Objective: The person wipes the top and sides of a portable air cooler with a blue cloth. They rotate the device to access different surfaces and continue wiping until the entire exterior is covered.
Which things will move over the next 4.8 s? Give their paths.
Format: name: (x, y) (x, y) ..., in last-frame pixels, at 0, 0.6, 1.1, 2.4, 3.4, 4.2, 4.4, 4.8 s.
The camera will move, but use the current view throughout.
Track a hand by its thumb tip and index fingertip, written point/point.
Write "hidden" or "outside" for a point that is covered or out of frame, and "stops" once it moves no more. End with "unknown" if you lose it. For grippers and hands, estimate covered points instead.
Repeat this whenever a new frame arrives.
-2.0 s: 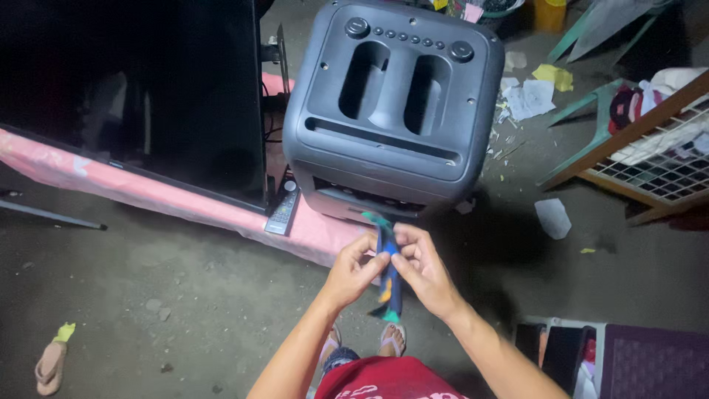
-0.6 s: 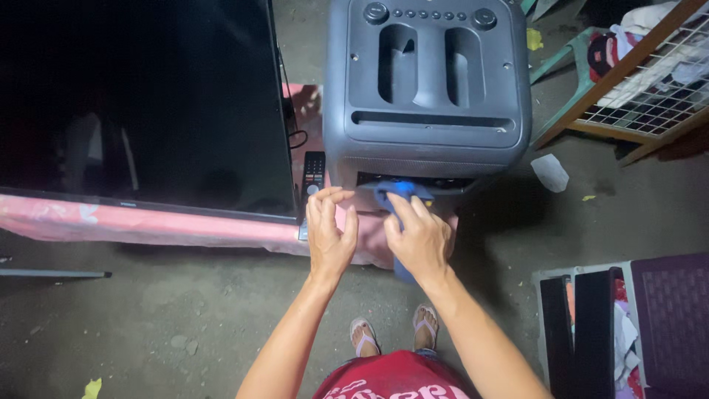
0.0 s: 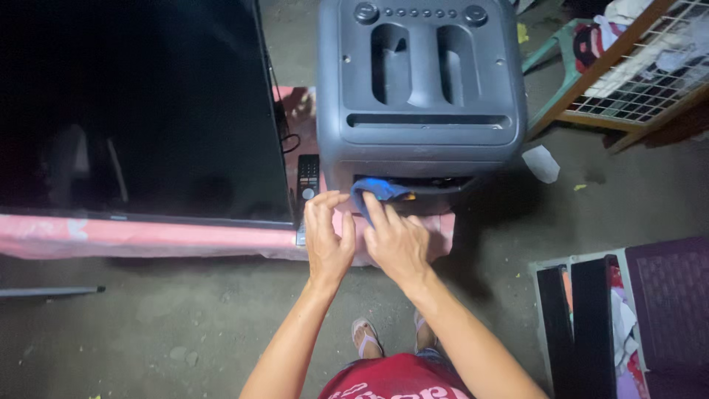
blue patterned cloth: (377, 193) (474, 195) (442, 201) (405, 205) (389, 186) (460, 204) (492, 210) (453, 193)
left hand: (347, 215)/(343, 196) (358, 180)/(332, 154) (363, 182)/(313, 141) (361, 185)/(315, 145) stops
right hand: (372, 227)/(369, 194) (442, 218)/(460, 186) (440, 218)/(451, 209) (408, 209)/(416, 203) (375, 211)/(369, 190) (479, 211)/(476, 197) (511, 205)/(525, 206) (447, 205)/(449, 191)

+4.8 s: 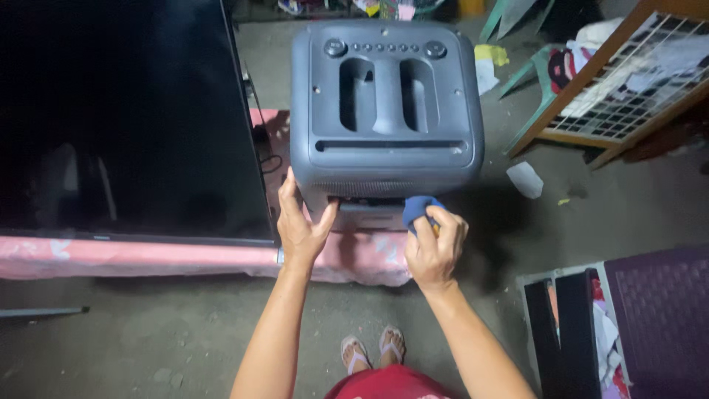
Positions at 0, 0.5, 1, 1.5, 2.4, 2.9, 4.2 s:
blue patterned cloth: (420, 212) (416, 216) (442, 214) (439, 218) (337, 217) (406, 230) (377, 237)
left hand: (334, 202)/(290, 168) (335, 202)/(289, 168) (335, 202)/(289, 169) (333, 203)/(287, 170) (311, 236)/(293, 197) (324, 255)/(314, 227) (338, 265)/(339, 248)
right hand: (415, 223)/(414, 209) (416, 224)/(418, 207) (413, 225)/(427, 204) (411, 239)/(424, 215) (325, 240)/(331, 212) (408, 229)/(412, 215) (361, 242)/(365, 217)

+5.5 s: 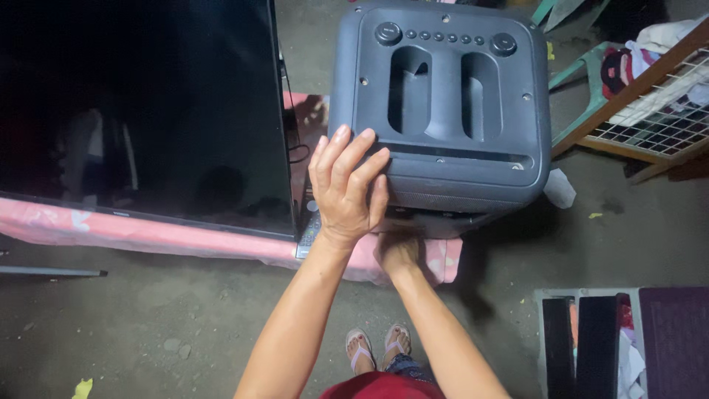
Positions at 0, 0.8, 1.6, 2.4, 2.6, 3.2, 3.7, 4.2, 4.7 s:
blue patterned cloth: hidden (446, 264) (443, 273) (464, 269) (475, 264) (407, 244) (407, 241) (365, 272) (450, 229)
left hand: (383, 172)/(384, 149) (379, 209)/(385, 214) (405, 226)/(405, 224) (405, 227)/(403, 222) (407, 238)/(406, 218) (356, 240)/(335, 217) (361, 230)/(316, 185) (357, 231)/(317, 186) (351, 228)/(319, 184)
right hand: (385, 232)/(385, 202) (468, 264)/(454, 247) (465, 272)/(448, 251) (484, 267)/(479, 243) (494, 259)/(503, 249) (387, 256)/(394, 227) (388, 256)/(387, 232) (378, 261)/(378, 242) (413, 229)/(442, 219)

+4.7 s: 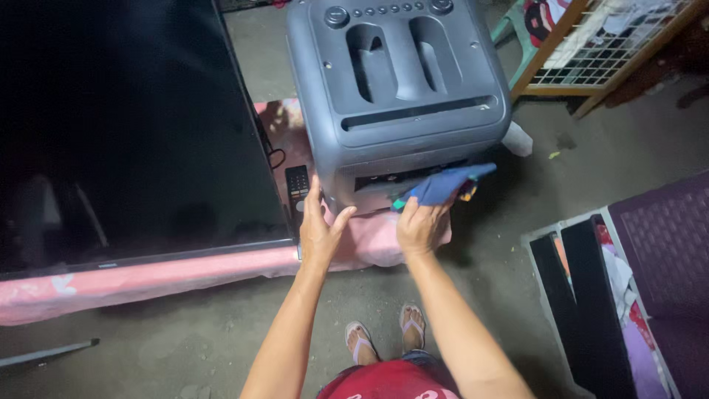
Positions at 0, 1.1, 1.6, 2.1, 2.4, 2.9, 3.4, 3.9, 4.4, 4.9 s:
blue patterned cloth: (443, 185) (354, 182) (295, 184) (322, 156) (325, 191) (323, 175) (301, 21) (287, 43) (280, 35) (356, 40)
left hand: (353, 209)/(312, 176) (309, 206)/(311, 189) (283, 195)/(296, 187) (313, 150)/(311, 128) (306, 147)/(323, 150) (303, 146)/(318, 133) (292, 37)/(294, 20) (289, 47)/(284, 36) (332, 1)/(328, 7) (350, 65)/(347, 67)
right hand: (410, 195)/(433, 178) (357, 205)/(351, 195) (304, 218)/(295, 196) (353, 88)/(366, 90) (353, 86)/(365, 90) (357, 85)/(368, 90) (361, 80)/(370, 86) (363, 81)/(370, 84) (364, 84)/(371, 87) (367, 86)/(373, 82)

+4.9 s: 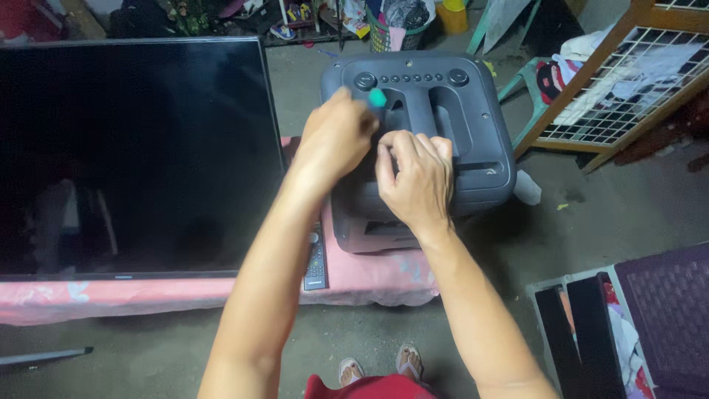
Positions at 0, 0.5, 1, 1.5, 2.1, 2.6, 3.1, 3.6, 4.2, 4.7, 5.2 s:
blue patterned cloth: (373, 105) (349, 205) (352, 231) (370, 282) (324, 141) (337, 204) (334, 135) (481, 181) (437, 181) (378, 174) (495, 164)
left hand: (367, 125)/(364, 126) (351, 214)/(354, 187) (320, 237)/(321, 229) (358, 268)/(352, 256) (321, 145)/(317, 136) (325, 190)/(324, 166) (316, 130)/(320, 103) (318, 179)/(301, 143) (307, 196)/(307, 173) (329, 187)/(332, 155) (372, 212)/(337, 144)
right hand: (380, 147)/(385, 144) (386, 172)/(381, 173) (445, 189)/(430, 191) (384, 195)/(386, 200) (368, 147)/(384, 138) (369, 141)/(385, 135) (350, 176)/(367, 150) (501, 149)/(510, 150) (479, 200)/(487, 206) (344, 211)/(353, 205) (504, 145)/(517, 121)

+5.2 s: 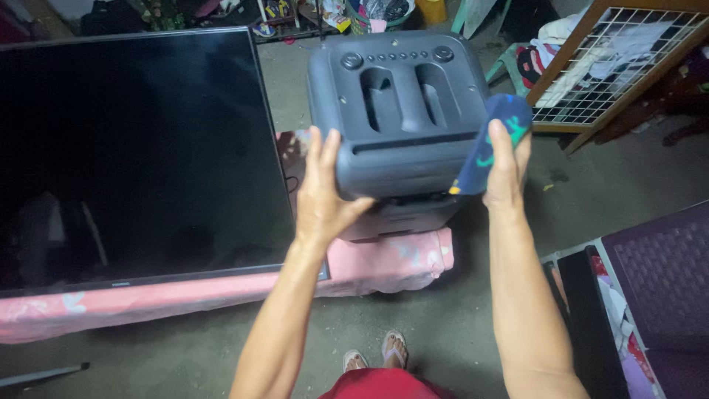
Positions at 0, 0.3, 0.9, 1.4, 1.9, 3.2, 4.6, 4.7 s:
blue patterned cloth: (490, 144) (477, 155) (375, 219) (376, 233) (412, 235) (410, 203) (384, 232) (422, 233)
left hand: (372, 200)/(333, 133) (360, 195)/(320, 125) (343, 217)/(309, 170) (343, 231)/(320, 198) (333, 239)/(316, 210) (342, 237)/(339, 211) (315, 237)/(313, 216) (316, 237)/(314, 217)
right hand: (497, 124)/(508, 100) (483, 135)/(501, 114) (356, 242)/(359, 211) (372, 248)/(380, 221) (413, 243)/(417, 216) (396, 217)/(404, 186) (383, 252)/(363, 236) (408, 251)/(392, 234)

